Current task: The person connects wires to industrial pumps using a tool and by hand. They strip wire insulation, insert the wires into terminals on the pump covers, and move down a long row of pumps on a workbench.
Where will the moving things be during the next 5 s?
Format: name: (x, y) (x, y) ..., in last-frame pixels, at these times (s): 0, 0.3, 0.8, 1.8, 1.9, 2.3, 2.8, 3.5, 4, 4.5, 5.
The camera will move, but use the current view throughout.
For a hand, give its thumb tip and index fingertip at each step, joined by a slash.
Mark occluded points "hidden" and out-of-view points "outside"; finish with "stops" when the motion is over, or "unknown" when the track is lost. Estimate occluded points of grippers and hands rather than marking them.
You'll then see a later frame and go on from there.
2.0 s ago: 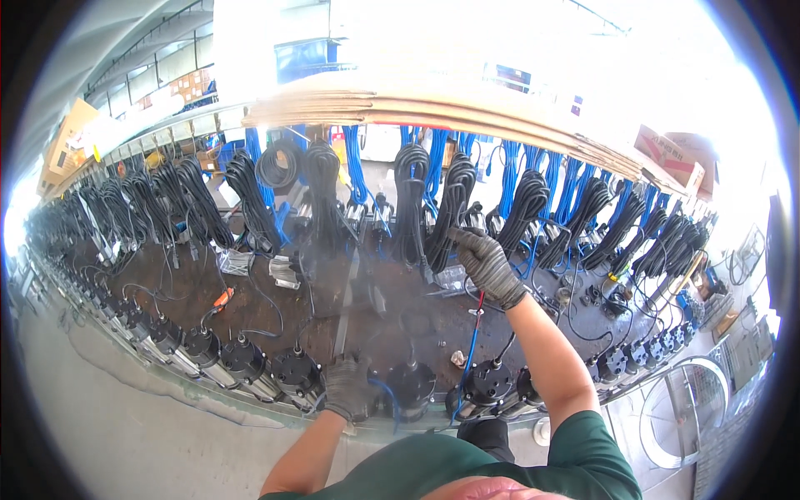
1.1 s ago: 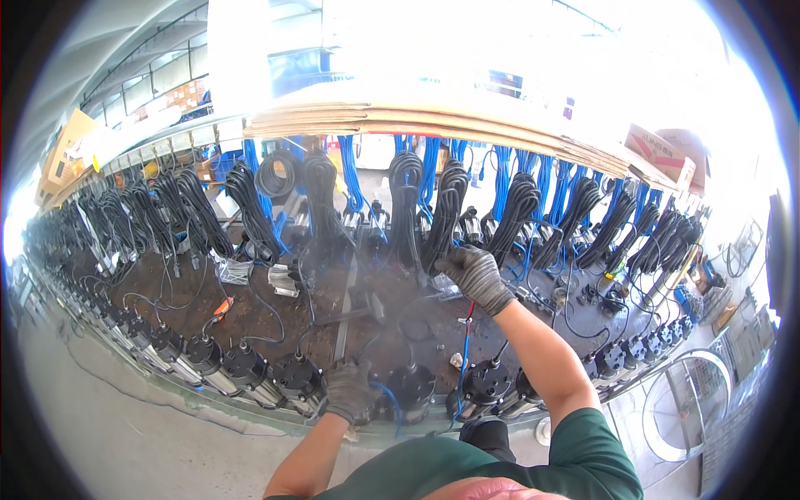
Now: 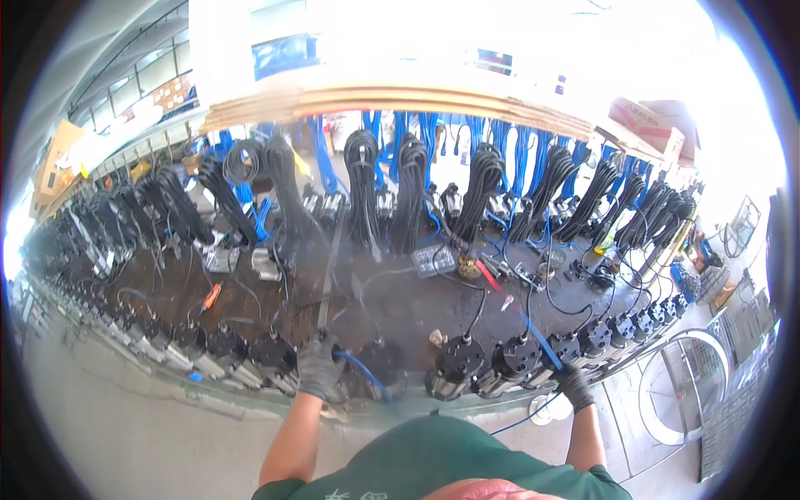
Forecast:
blue and red test lead: (522, 316) (529, 270) (482, 283) (472, 279) (477, 280) (479, 277) (479, 278) (482, 279) (480, 279) (478, 280) (493, 286)
left hand: (346, 354)/(333, 337) (341, 378)/(335, 367) (394, 365)/(382, 344) (390, 348)/(377, 340) (385, 349)/(373, 343) (391, 341)/(374, 339) (389, 341)/(373, 337) (388, 339)/(374, 337) (390, 340)/(376, 336) (397, 341)/(386, 326) (427, 427)/(427, 412)
right hand: (553, 371)/(552, 366) (591, 316)/(590, 313) (559, 318)/(560, 305) (557, 320)/(555, 320) (556, 320)/(554, 320) (554, 318)/(553, 319) (555, 317)/(553, 319) (556, 318)/(555, 320) (555, 319)/(554, 320) (555, 321)/(554, 313) (570, 329)/(569, 287)

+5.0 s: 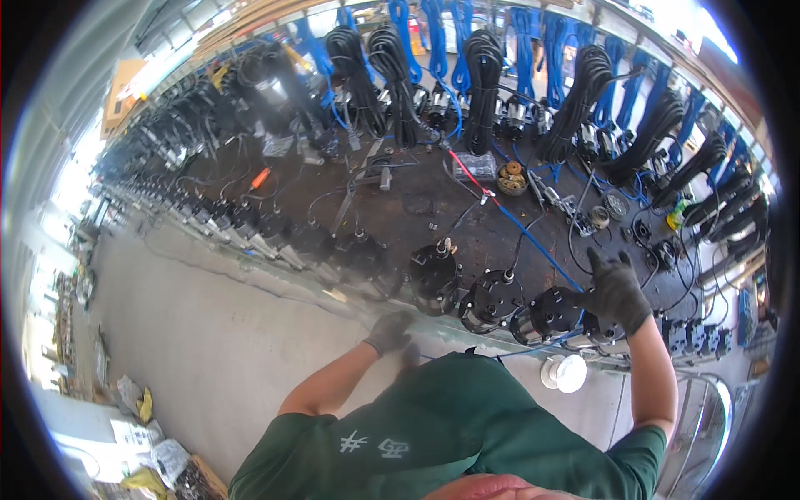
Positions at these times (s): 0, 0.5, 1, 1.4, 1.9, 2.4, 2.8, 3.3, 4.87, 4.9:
blue and red test lead: (501, 207) (520, 212) (532, 231) (527, 228) (552, 232) (570, 235) (558, 232) (558, 228) (536, 265) (534, 265)
left hand: (406, 337)/(414, 323) (444, 167)/(455, 138) (463, 162)/(459, 140) (457, 165)/(462, 144) (464, 157)/(465, 127) (545, 118)/(543, 123) (521, 147)/(525, 141) (509, 150)/(509, 145) (439, 237)/(429, 227) (437, 241)/(426, 234)
right hand: (577, 298)/(597, 245) (481, 179)/(491, 161) (480, 174)/(484, 168) (482, 168)/(486, 166) (521, 162)/(518, 160) (574, 179)/(564, 192) (546, 174)/(540, 185) (539, 168)/(536, 179) (543, 279)/(538, 269) (539, 280)/(536, 270)

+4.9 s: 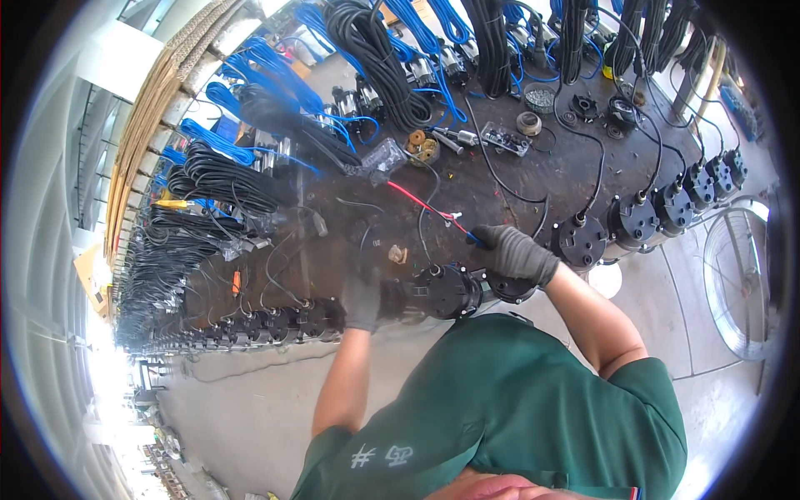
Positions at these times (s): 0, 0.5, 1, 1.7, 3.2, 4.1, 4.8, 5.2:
blue and red test lead: (469, 234) (465, 243) (466, 243) (468, 240) (467, 241) (470, 240) (473, 217) (475, 217)
right hand: (469, 257)/(466, 244) (472, 263)/(475, 250) (472, 260)/(479, 252) (476, 252)/(477, 246) (474, 254)/(479, 250) (477, 255)/(475, 242) (366, 161)/(368, 153) (361, 175)/(367, 162)

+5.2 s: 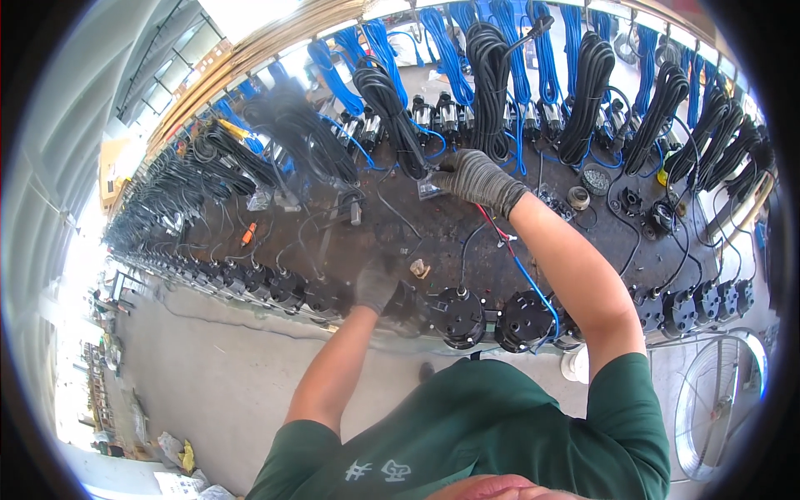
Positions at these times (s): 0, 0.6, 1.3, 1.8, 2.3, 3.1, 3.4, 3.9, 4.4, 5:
blue and red test lead: (514, 256) (517, 258) (510, 257) (540, 260) (539, 243) (534, 268) (536, 269) (574, 164) (568, 195) (566, 255)
black power cord plug: (541, 25) (541, 25) (541, 25) (541, 25) (541, 25) (541, 25) (541, 25) (541, 26) (518, 80) (532, 154)
left hand: (396, 260)/(390, 255) (399, 260)/(391, 256) (394, 265)/(387, 259) (410, 257)/(400, 265) (414, 258)/(402, 262) (410, 259)/(403, 255) (403, 257)/(392, 251) (403, 253)/(390, 254) (398, 254)/(389, 257) (395, 253)/(386, 255)
right hand: (431, 179)/(437, 171) (442, 184)/(436, 180) (430, 178)/(429, 168) (459, 170)/(458, 165) (486, 170)/(470, 160) (462, 180)/(462, 175) (466, 182)/(469, 167) (538, 13)/(536, 29) (528, 104)/(512, 84) (538, 158)/(538, 172)

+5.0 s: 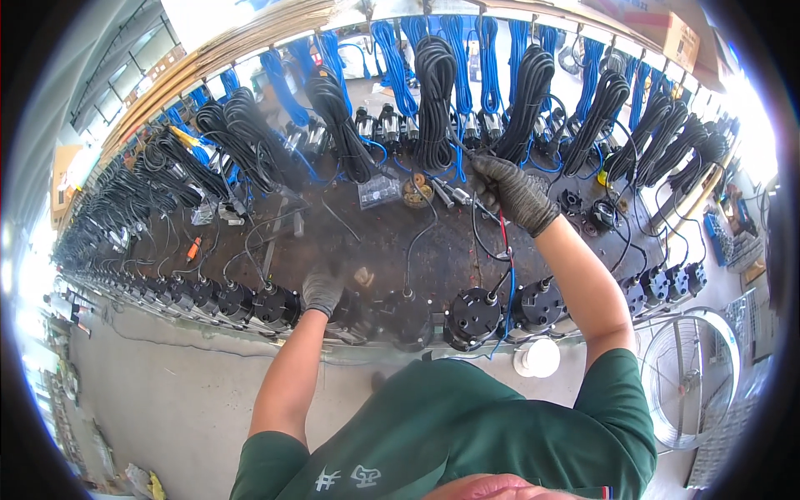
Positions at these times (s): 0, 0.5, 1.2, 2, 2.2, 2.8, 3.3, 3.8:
blue and red test lead: (509, 251) (510, 267) (509, 273) (541, 266) (543, 266) (539, 261) (523, 268) (519, 271)
black power cord plug: (472, 159) (470, 160) (464, 169) (489, 162) (489, 162) (489, 162) hidden hidden
left hand: (340, 262)/(331, 264) (341, 260)/(332, 260) (337, 261)/(326, 263) (364, 277)/(351, 255) (431, 321)/(422, 285) (420, 318)/(417, 289) (400, 293)/(388, 287) (397, 294)/(389, 287)
right hand: (479, 163)/(478, 176) (473, 165)/(462, 158) (449, 190)/(451, 178) (531, 286)/(531, 280) (534, 284)/(531, 279) (538, 281)/(530, 274) (528, 288)/(518, 289) (525, 293)/(511, 285)

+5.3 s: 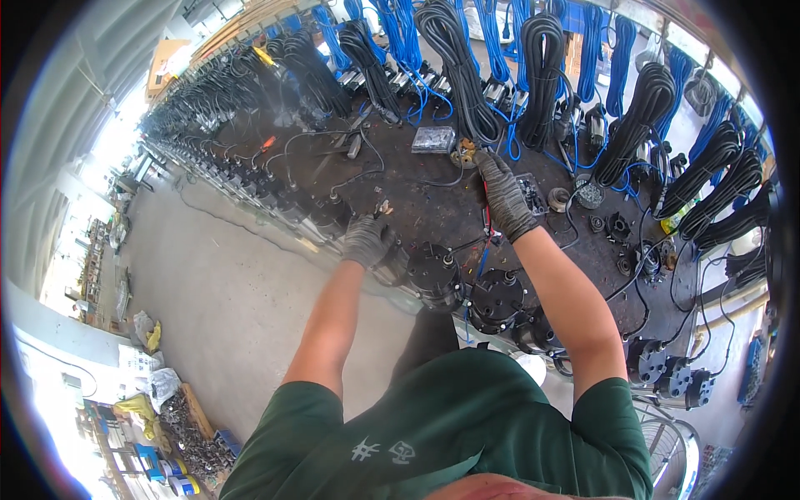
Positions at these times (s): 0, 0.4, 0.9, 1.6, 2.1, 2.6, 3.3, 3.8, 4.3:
blue and red test lead: (486, 246) (484, 250) (484, 251) (483, 246) (480, 246) (474, 253) (528, 239) (517, 244) (521, 244)
black power cord plug: (481, 151) (480, 152) (477, 152) (464, 150) (458, 149) (462, 148) hidden hidden hidden
right hand: (477, 154)/(472, 164) (474, 159)/(468, 161) (475, 159)/(470, 163) (470, 151)/(465, 149) (464, 143)/(458, 144) (464, 143)/(458, 149) (578, 131)/(575, 130) (569, 128)/(560, 122) (573, 137)/(565, 139)

